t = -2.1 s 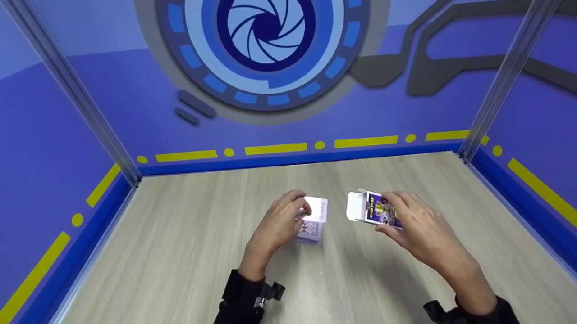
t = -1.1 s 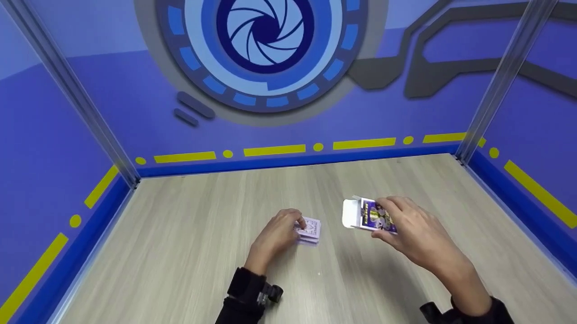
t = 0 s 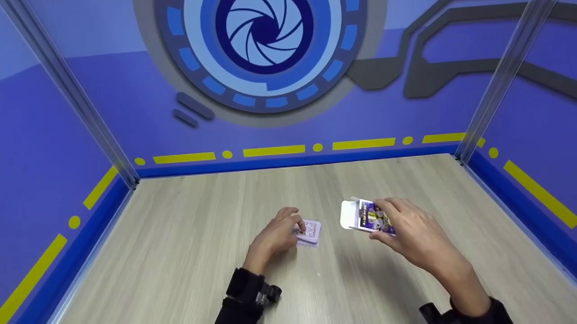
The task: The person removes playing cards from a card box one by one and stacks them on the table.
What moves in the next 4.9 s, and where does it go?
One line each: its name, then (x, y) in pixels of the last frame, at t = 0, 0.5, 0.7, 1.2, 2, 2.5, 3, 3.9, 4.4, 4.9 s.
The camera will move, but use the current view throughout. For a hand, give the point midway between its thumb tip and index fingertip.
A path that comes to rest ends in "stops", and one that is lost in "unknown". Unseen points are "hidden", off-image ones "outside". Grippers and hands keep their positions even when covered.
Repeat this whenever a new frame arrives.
purple and white card box: (373, 217) (374, 215) (372, 215) (367, 220) (361, 225) (366, 219) (369, 217) (371, 214) stops
playing card with purple patterned back: hidden hidden hidden hidden (341, 223) (343, 218) (336, 215) (323, 208) (309, 206) (302, 213)
left hand: (299, 238) (312, 207) (322, 205) (344, 217) (344, 223) (339, 217) (334, 218) (322, 221) (307, 218) (302, 223)
right hand: (375, 224) (375, 222) (374, 223) (369, 224) (361, 229) (367, 226) (369, 223) (371, 221) stops

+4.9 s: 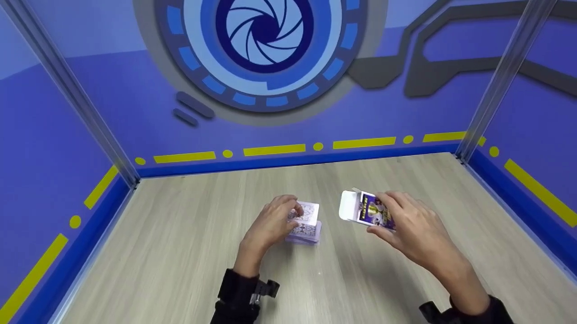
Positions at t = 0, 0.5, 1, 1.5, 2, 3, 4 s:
purple and white card box: (373, 210) (372, 211) (372, 213) (371, 214) (371, 214) (366, 219) (361, 222)
playing card with purple patterned back: (303, 212) (305, 219) (305, 225) (305, 229) stops
left hand: (302, 222) (303, 227) (302, 233) (301, 235) (305, 231) (345, 219) (342, 218)
right hand: (375, 217) (374, 218) (373, 219) (372, 221) (372, 221) (368, 223) (363, 228)

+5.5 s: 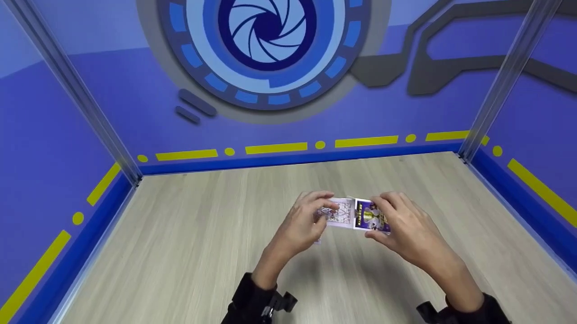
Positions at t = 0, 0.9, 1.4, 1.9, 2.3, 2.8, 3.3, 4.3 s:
playing card with purple patterned back: (337, 212) (321, 205) (312, 208) (309, 217) (308, 222) (307, 225) (307, 227) (301, 227)
left hand: (334, 216) (322, 217) (314, 219) (308, 227) (307, 231) (306, 233) (306, 234) (341, 210)

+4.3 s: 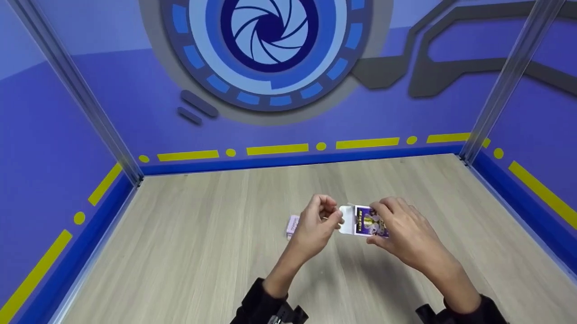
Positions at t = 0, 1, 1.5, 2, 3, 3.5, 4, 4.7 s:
purple and white card box: (370, 221) (362, 222) (363, 221) (367, 219) (377, 215) (382, 221) (383, 235) (379, 240)
playing card with purple patterned back: hidden hidden (342, 220) (337, 215) (318, 205) (311, 213) (309, 221) (309, 225)
left hand: (342, 212) (345, 223) (342, 216) (341, 221) (317, 218) (310, 223) (305, 229) (305, 232)
right hand: (371, 228) (362, 229) (365, 228) (367, 225) (377, 222) (383, 227) (386, 243) (382, 248)

